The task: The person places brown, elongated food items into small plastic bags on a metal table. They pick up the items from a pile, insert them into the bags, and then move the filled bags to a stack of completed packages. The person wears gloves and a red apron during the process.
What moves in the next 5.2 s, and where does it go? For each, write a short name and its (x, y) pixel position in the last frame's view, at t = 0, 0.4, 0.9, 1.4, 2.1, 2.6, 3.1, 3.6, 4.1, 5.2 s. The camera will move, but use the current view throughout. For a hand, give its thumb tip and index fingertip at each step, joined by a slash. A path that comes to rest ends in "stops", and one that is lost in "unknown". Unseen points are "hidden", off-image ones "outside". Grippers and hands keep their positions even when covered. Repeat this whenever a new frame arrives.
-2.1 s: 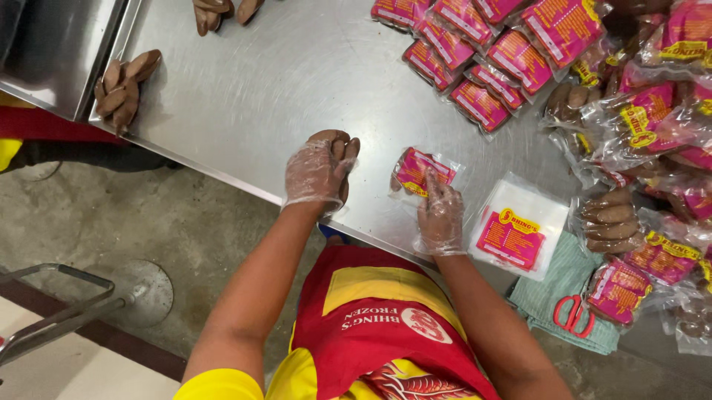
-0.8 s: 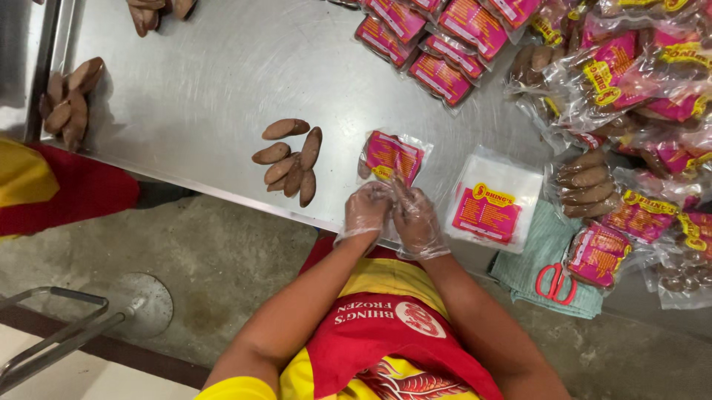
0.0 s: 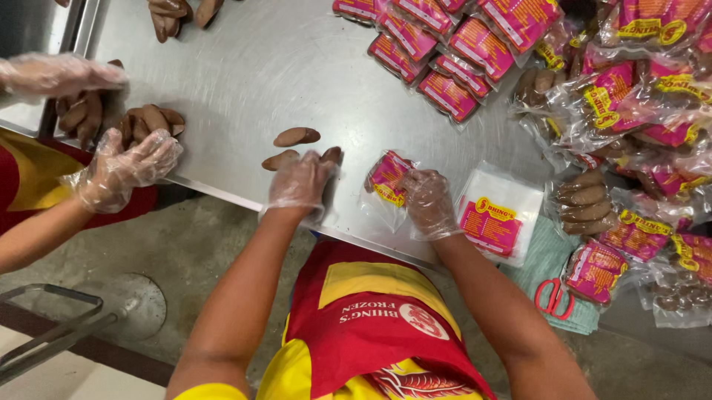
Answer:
plastic bag with pink and yellow label: (392, 180) (390, 173) (406, 176) (403, 173) (423, 183) (428, 190) (441, 197) (443, 196) (447, 193) (439, 193)
brown elongated food piece: (330, 159) (377, 208) hidden hidden hidden hidden hidden hidden hidden hidden
brown elongated food piece: (297, 137) (297, 137) (297, 137) (297, 137) (338, 145) hidden hidden hidden hidden hidden
brown elongated food piece: (280, 161) (280, 161) (280, 161) (280, 161) (280, 161) (280, 161) (328, 168) (374, 225) hidden hidden
brown elongated food piece: (324, 192) (324, 192) (324, 192) (324, 192) (324, 192) (324, 192) (324, 192) (324, 192) (324, 192) (426, 200)
left hand: (316, 199)/(327, 172) (367, 222)/(371, 216) (380, 208)/(378, 205) (386, 206)/(389, 213) (334, 157)/(335, 164) (407, 218)/(412, 218) (353, 190)/(332, 174) (363, 228)/(360, 222) (418, 220)/(412, 212) (367, 194)/(371, 187)
right hand: (408, 189)/(400, 184) (410, 164)/(398, 158) (370, 200)/(355, 184) (372, 180)/(360, 170) (415, 211)/(420, 191) (414, 224)/(414, 212) (426, 225)/(435, 199) (425, 220)/(427, 204) (429, 221)/(429, 209) (433, 232)/(451, 203)

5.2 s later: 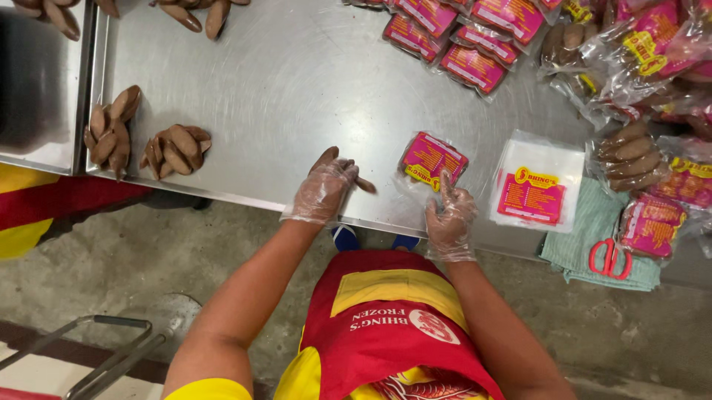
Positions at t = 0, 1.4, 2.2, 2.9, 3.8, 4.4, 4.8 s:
plastic bag with pink and yellow label: (433, 162) (422, 168) (421, 174) (430, 179) (423, 182) (430, 178) (429, 177)
brown elongated food piece: hidden (320, 193) (335, 180) (342, 183) hidden hidden hidden
brown elongated food piece: (325, 160) (310, 174) (307, 182) (307, 182) (307, 182) (319, 178) (379, 220)
left hand: (351, 175)/(356, 167) (300, 188)/(319, 178) (399, 215)/(405, 208) (341, 186)/(347, 177) (401, 210)/(403, 216) (322, 180)/(324, 172) (366, 225)/(373, 216)
right hand: (432, 204)/(444, 171) (355, 206)/(355, 200) (418, 213)/(422, 194) (413, 216)/(426, 193) (411, 216)/(416, 206) (422, 217)/(431, 196) (420, 216)/(420, 197)

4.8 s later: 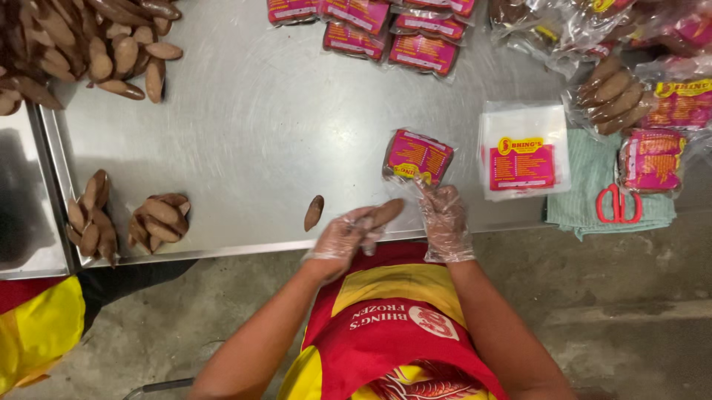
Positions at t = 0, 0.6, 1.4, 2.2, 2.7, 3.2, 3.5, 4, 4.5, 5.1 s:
plastic bag with pink and yellow label: (418, 159) (415, 156) (416, 150) (412, 151) (426, 171) (446, 172) (450, 177) (436, 171) (405, 180) (411, 141)
brown elongated food piece: (314, 212) (314, 212) (389, 199) hidden hidden hidden hidden hidden hidden hidden
left hand: (372, 222)/(378, 211) (388, 199)/(383, 191) (394, 210)/(400, 203) (380, 188)/(383, 164) (409, 161)/(408, 151) (448, 169)/(438, 171) (427, 194)/(423, 138) (428, 152)/(431, 147) (384, 172)/(375, 177) (397, 140)/(381, 120)
right hand: (423, 199)/(418, 180) (424, 194)/(417, 176) (403, 182)/(400, 169) (428, 196)/(421, 159) (452, 163)/(448, 137) (472, 160)/(450, 138) (465, 157)/(438, 153) (436, 157)/(437, 146) (421, 163)/(418, 155) (417, 149)/(416, 124)

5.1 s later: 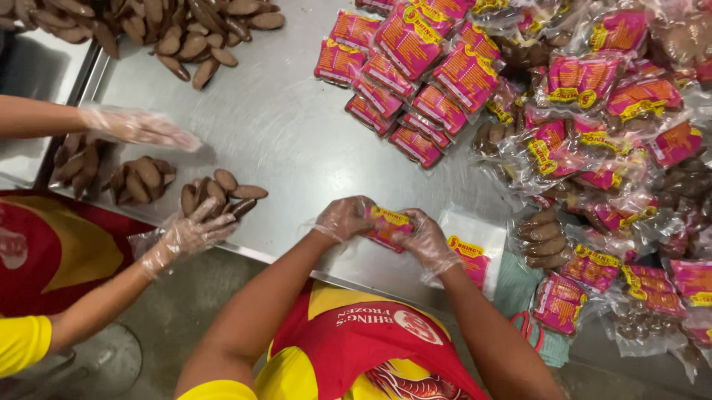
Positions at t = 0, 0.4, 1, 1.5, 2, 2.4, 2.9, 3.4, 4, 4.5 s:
plastic bag with pink and yellow label: (388, 228) (355, 161) (345, 13) (363, 30) stops
plastic bag with pink and yellow label: (469, 253) (469, 253) (469, 253) (469, 253) (469, 253) (457, 232) (473, 249) (475, 260) (424, 205) (387, 210)
brown elongated food piece: (249, 192) (249, 192) (249, 192) (249, 192) (266, 187) (306, 211) (322, 217) (335, 223) stops
short dark brown food piece: (226, 180) (226, 180) (226, 180) (226, 180) (246, 168) (294, 151) (325, 189) (350, 220) stops
dark brown elongated food piece: (241, 209) (241, 209) (241, 209) (241, 209) (261, 205) (287, 231) (314, 236) stops
left hand: (378, 222)/(370, 202) (351, 151)/(352, 150) (326, 6)/(326, 7) (217, 92)/(222, 85) (254, 181)/(233, 171) (286, 182)/(281, 152) (433, 232)/(431, 227) (486, 258)/(486, 254) (416, 199)/(421, 199) (386, 194)/(398, 170)
right hand: (391, 236)/(396, 217) (396, 190)/(396, 180) (359, 205)/(359, 197) (369, 199)/(370, 192) (362, 206)/(360, 198) (439, 235)/(445, 221) (480, 269)/(482, 265) (503, 288)/(502, 283) (467, 228)/(463, 224) (393, 210)/(395, 208)

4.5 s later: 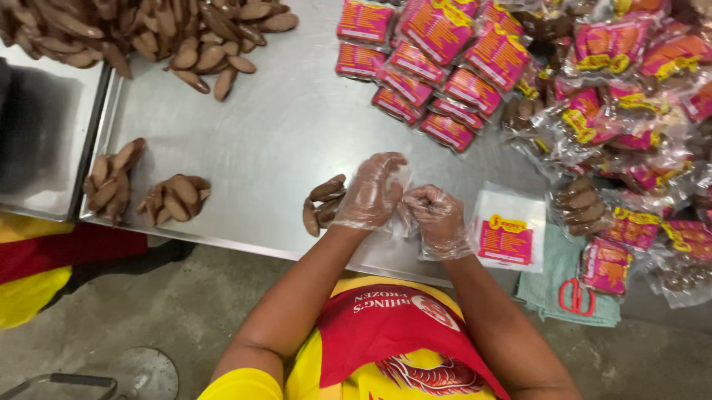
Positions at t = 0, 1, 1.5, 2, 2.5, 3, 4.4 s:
plastic bag with pink and yellow label: (402, 200) (357, 172) (400, 227) (408, 219) (412, 225) (410, 226) (406, 228)
brown elongated food piece: hidden hidden hidden (342, 206) (342, 206) (342, 206) (376, 254)
brown elongated food piece: (327, 187) hidden hidden (309, 174) (306, 183) stops
left hand: (398, 184)/(407, 158) (330, 203)/(342, 180) (324, 227)/(328, 210) (314, 222)/(319, 203) (372, 267)/(378, 269) (387, 263)/(394, 267) (373, 272)/(365, 270)
right hand: (407, 200)/(409, 198) (376, 179)/(370, 162) (397, 245)/(385, 223) (392, 236)/(392, 220) (392, 237)/(387, 221) (394, 258)/(390, 230) (401, 248)/(399, 218)

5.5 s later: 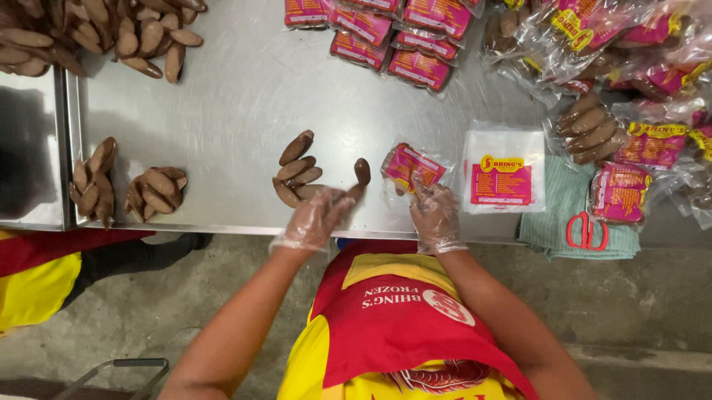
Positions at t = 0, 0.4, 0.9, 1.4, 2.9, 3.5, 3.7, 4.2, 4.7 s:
plastic bag with pink and yellow label: (413, 169) (410, 177) (413, 183) (398, 185) (360, 190) (383, 182) (387, 183) (385, 185) (393, 145)
brown elongated food piece: (350, 197) (394, 214) hidden hidden hidden hidden hidden hidden hidden
short dark brown food piece: (362, 171) (362, 171) (362, 171) (362, 171) (362, 171) (362, 171) (362, 171) (362, 171) (344, 132)
brown elongated food piece: (295, 168) (295, 168) (295, 168) (284, 171) (359, 224) hidden hidden hidden hidden
left hand: (349, 204)/(347, 200) (389, 218)/(387, 214) (396, 227)/(404, 221) (282, 181)/(278, 166) (357, 234)/(348, 226) (372, 224)/(369, 217) (372, 216)/(370, 208) (366, 211)/(367, 208) (347, 128)/(343, 136)
right hand: (412, 204)/(415, 178) (413, 218)/(414, 182) (417, 229)/(403, 199) (426, 214)/(417, 199) (362, 172)/(353, 169) (358, 220)/(340, 209) (361, 218)/(340, 210) (375, 169)/(362, 167) (382, 195)/(378, 154)

